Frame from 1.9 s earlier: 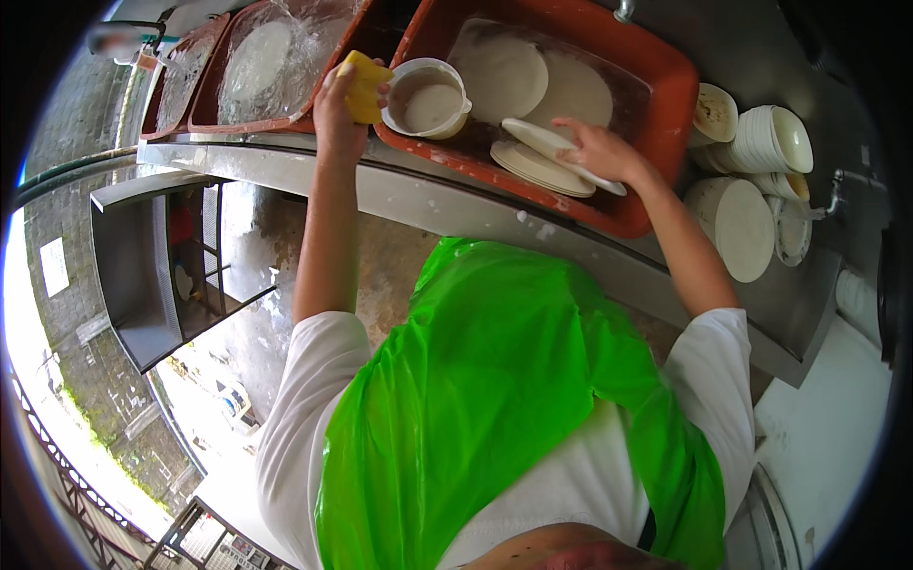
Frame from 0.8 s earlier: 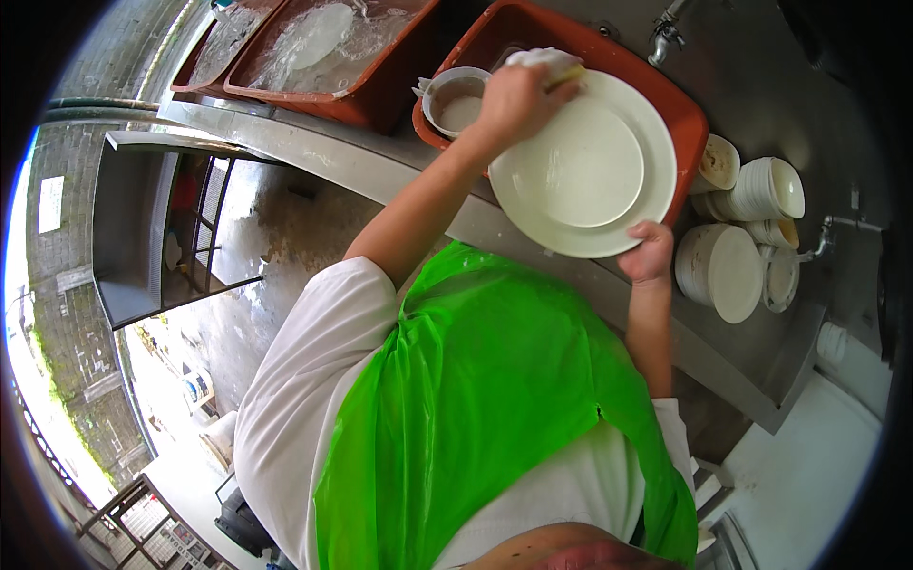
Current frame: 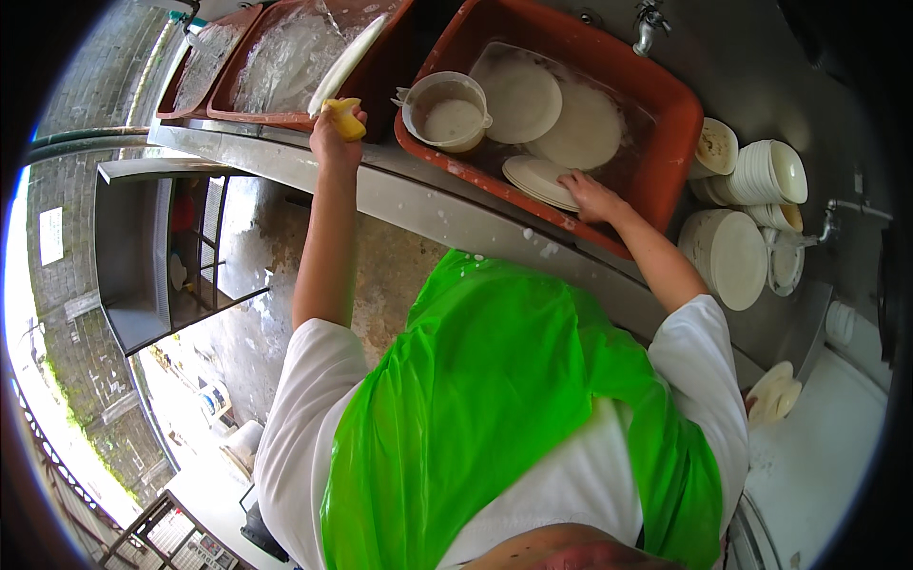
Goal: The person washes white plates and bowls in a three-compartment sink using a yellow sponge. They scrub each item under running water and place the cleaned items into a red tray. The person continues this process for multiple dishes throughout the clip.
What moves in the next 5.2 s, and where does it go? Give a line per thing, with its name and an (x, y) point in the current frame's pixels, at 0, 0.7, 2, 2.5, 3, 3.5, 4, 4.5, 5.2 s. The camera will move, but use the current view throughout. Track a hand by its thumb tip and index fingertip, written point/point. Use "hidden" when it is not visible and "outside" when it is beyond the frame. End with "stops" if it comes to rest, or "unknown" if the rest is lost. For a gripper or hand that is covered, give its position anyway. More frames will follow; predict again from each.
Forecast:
yellow sponge: (344, 118) (646, 99) hidden (345, 99) (457, 122) (606, 182) (529, 76) (468, 110) (512, 68)
white plate: (544, 180) (600, 136) (556, 117) (312, 59) hidden hidden hidden hidden hidden
white plate: hidden hidden (581, 209) (544, 188) (614, 181) (623, 159) (568, 197) (557, 123) (279, 45)
white plate: hidden hidden hidden hidden (558, 205) (558, 205) (558, 205) (558, 205) (594, 167)
left hand: (327, 104)/(336, 97) (633, 144)/(649, 110) (493, 124)/(523, 107) (334, 87)/(345, 78) (437, 100)/(451, 98) (589, 194)/(615, 172) (524, 86)/(542, 68) (497, 111)/(494, 93) (517, 89)/(501, 46)
right hand: (578, 207)/(561, 179) (647, 196)/(629, 162) (593, 126)/(593, 116) (539, 220)/(559, 194) (649, 192)/(641, 179) (630, 225)/(631, 184) (620, 233)/(621, 195) (599, 167)/(600, 157) (633, 196)/(621, 172)

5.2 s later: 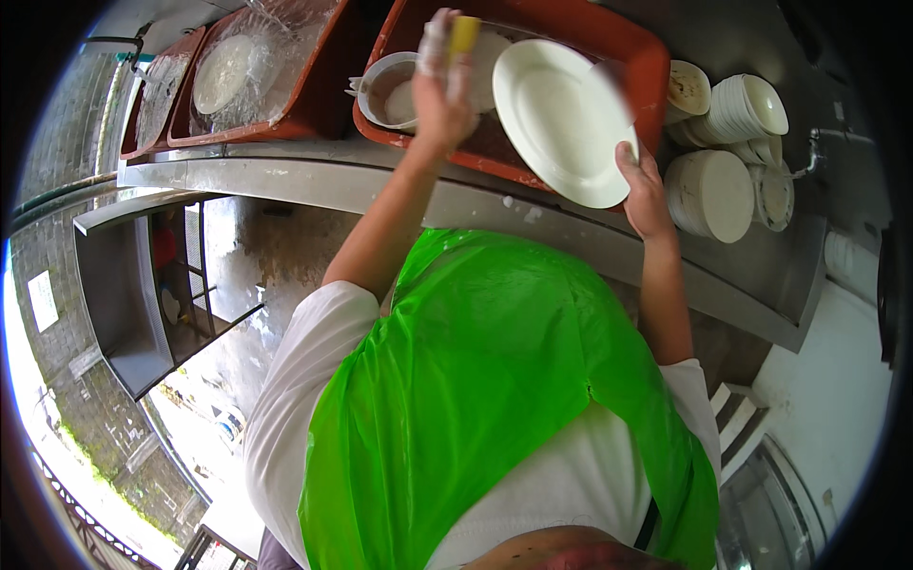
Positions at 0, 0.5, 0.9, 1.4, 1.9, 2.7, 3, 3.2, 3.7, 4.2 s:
yellow sponge: (462, 37) (608, 108) (553, 73) (538, 62) (431, 90) (315, 144) (388, 91) (460, 81) (665, 151) (604, 101)
white plate: (565, 123) (561, 124) (580, 113) (560, 135) (358, 37) (245, 33) hidden hidden hidden hidden
white plate: hidden hidden hidden hidden hidden (543, 74) (531, 74) (538, 86) (616, 159) (648, 119)
left hand: (471, 57)/(447, 17) (601, 136)/(622, 94) (564, 106)/(577, 78) (557, 107)/(557, 55) (318, 61)/(316, 59) (307, 130)/(312, 124) (384, 80)/(391, 70) (460, 71)/(467, 61) (640, 163)/(666, 135) (613, 147)/(605, 110)
right hand: (611, 146)/(594, 124) (642, 152)/(612, 128) (647, 134)/(625, 119) (646, 159)/(607, 126) (605, 83)/(577, 84) (567, 101)/(559, 101) (540, 101)/(546, 99) (551, 115)/(552, 111) (617, 213)/(606, 189) (560, 172)/(573, 128)

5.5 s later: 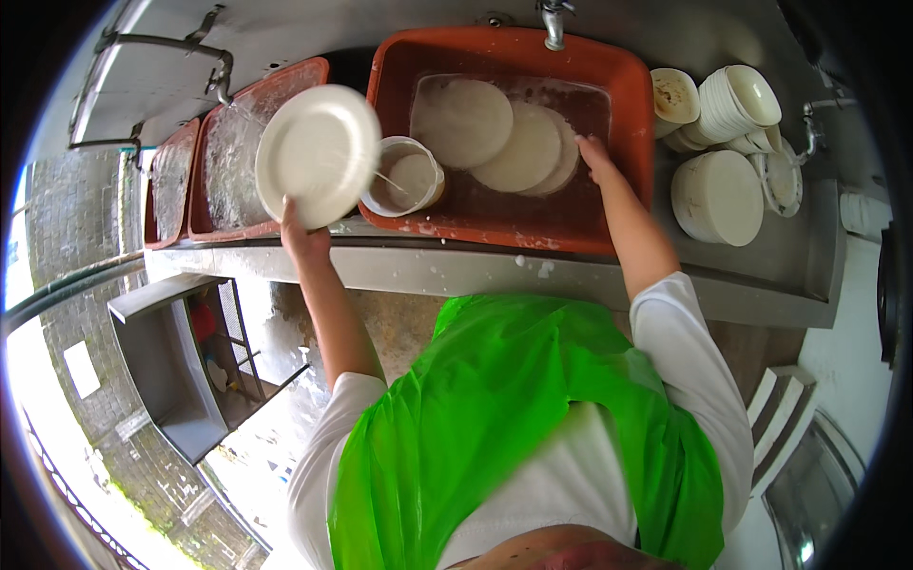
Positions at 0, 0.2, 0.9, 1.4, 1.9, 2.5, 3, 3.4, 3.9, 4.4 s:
yellow sponge: (318, 200) (298, 206) (396, 167) (657, 193) (588, 186) (557, 206) (382, 204) (353, 183) (382, 182) (410, 182)
white plate: (318, 157) (274, 170) (231, 144) hidden hidden hidden hidden hidden hidden hidden
white plate: (562, 154) (566, 162) (551, 175) (613, 209) (608, 162) (611, 173) (463, 157) (285, 132) hidden hidden
white plate: hidden hidden hidden hidden hidden hidden hidden (531, 174) (540, 165) (574, 169)
left hand: (288, 201)/(290, 192) (278, 204)/(289, 192) (385, 156)/(398, 139) (638, 220)/(658, 182) (611, 217)/(583, 176) (557, 233)/(574, 198) (407, 196)/(399, 180) (336, 169)/(351, 167) (426, 197)/(426, 196) (402, 184)/(396, 178)
right hand: (565, 132)/(571, 134) (565, 167)/(569, 167) (558, 180)/(554, 172) (634, 264)/(626, 232) (592, 241)/(592, 199) (633, 247)/(609, 199) (607, 120)/(541, 133) (558, 162)/(567, 157) (562, 170)/(552, 166) (590, 178)/(585, 168)

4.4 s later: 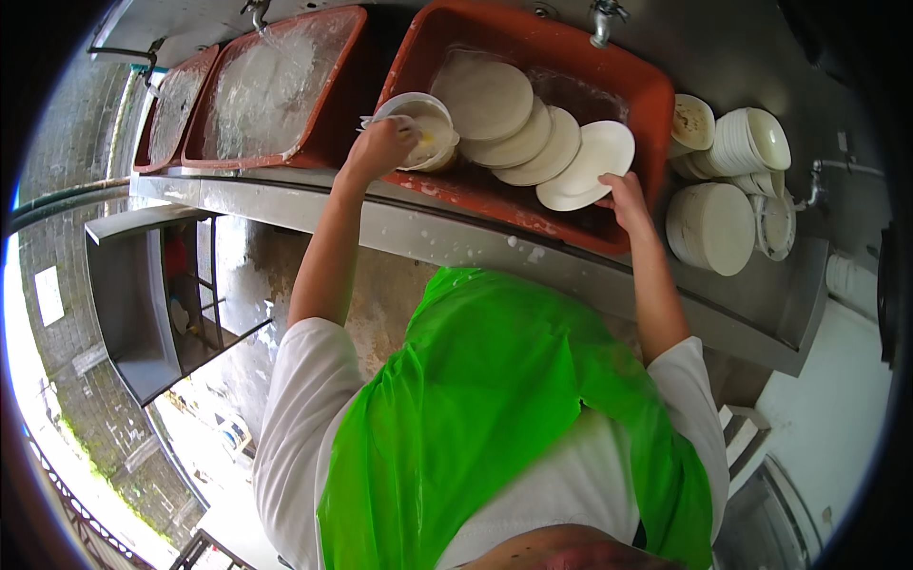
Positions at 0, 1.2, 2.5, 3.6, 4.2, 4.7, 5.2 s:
yellow sponge: (425, 140) (575, 97) (535, 119) (322, 118) (533, 118) (669, 248) hidden
white plate: (588, 165) (520, 151) (571, 177) (295, 42) hidden hidden hidden
white plate: hidden hidden hidden (565, 126) (634, 196) (709, 227) (663, 195)
white plate: (488, 100) (488, 100) (488, 100) (488, 100) (550, 161) (480, 119) (480, 119)
left hand: (417, 139)/(411, 133) (588, 127)/(565, 69) (531, 153)/(547, 115) (310, 106)/(320, 97) (542, 109)/(547, 91) (652, 245)/(680, 235) (597, 143)/(592, 126)
right hand: (600, 178)/(596, 169) (549, 206)/(538, 176) (635, 236)/(605, 191) (569, 163)/(558, 155) (632, 197)/(627, 185) (663, 269)/(671, 228) (643, 221)/(697, 196)

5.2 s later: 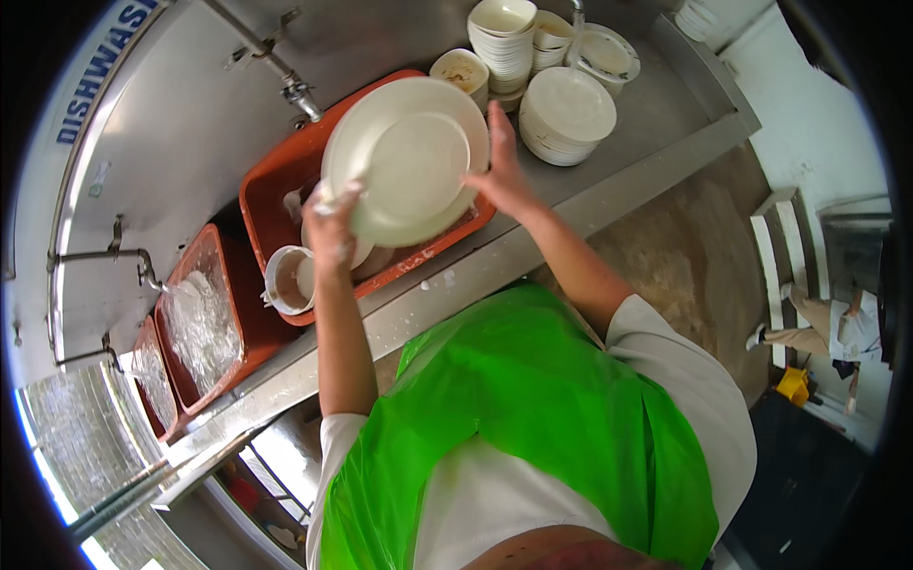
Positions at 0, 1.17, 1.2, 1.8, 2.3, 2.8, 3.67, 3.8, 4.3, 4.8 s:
yellow sponge: hidden (379, 258) (376, 258) (250, 349) (363, 197) (361, 168) (347, 201) (344, 183) (242, 345) (244, 348)
white plate: (407, 161) (358, 271) (352, 270) (213, 306) (172, 307) hidden hidden hidden hidden hidden
white plate: (338, 230) (338, 230) (338, 230) (357, 247) (358, 214) (418, 166) (413, 162) (398, 206) (282, 288) (182, 322)
white plate: hidden hidden hidden hidden hidden hidden hidden hidden (334, 217) (355, 220)
left hand: (362, 180)/(357, 172) (430, 305)/(376, 246) (421, 303)/(372, 246) (231, 352)/(236, 337) (368, 222)/(346, 180) (391, 181)/(361, 154) (353, 211)/(342, 189) (377, 202)/(363, 186) (241, 326)/(238, 322) (234, 343)/(236, 334)
right hand: (461, 181)/(473, 120) (405, 196)/(377, 212) (395, 197)/(370, 214) (379, 232)/(381, 229) (400, 215)/(384, 214) (468, 199)/(444, 193) (471, 213)/(434, 189) (454, 230)/(421, 213) (394, 136)/(385, 157) (391, 203)/(395, 190)

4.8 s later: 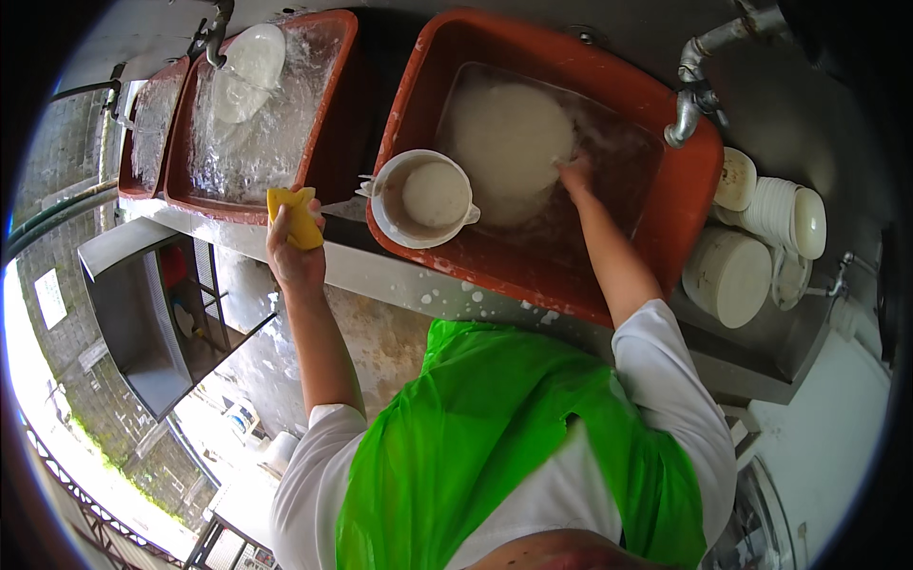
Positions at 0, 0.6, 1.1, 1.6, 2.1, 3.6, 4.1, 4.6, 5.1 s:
yellow sponge: (295, 217) (460, 235) (676, 296) (541, 182) (609, 266) (298, 182) (372, 208) (672, 202) (659, 271)
white plate: (511, 140) (552, 200) (640, 285) (611, 237) (657, 335) (291, 102) (179, 190) hidden hidden
white plate: hidden hidden hidden (628, 251) hidden (580, 192) (582, 213) (609, 268) (645, 235)
left hand: (285, 206)/(294, 187) (463, 238)/(466, 193) (640, 284)/(664, 259) (580, 212)/(585, 169) (613, 293)/(635, 259) (291, 146)/(295, 136) (363, 205)/(376, 175) (666, 241)/(698, 211) (664, 312)/(658, 238)
right hand: (554, 161)/(569, 152) (581, 218)/(569, 199) (629, 322)/(631, 290) (642, 275)/(654, 249) (712, 318)/(687, 269) (608, 192)/(625, 186) (610, 219)/(601, 205) (623, 335)/(618, 293) (604, 293)/(617, 260)

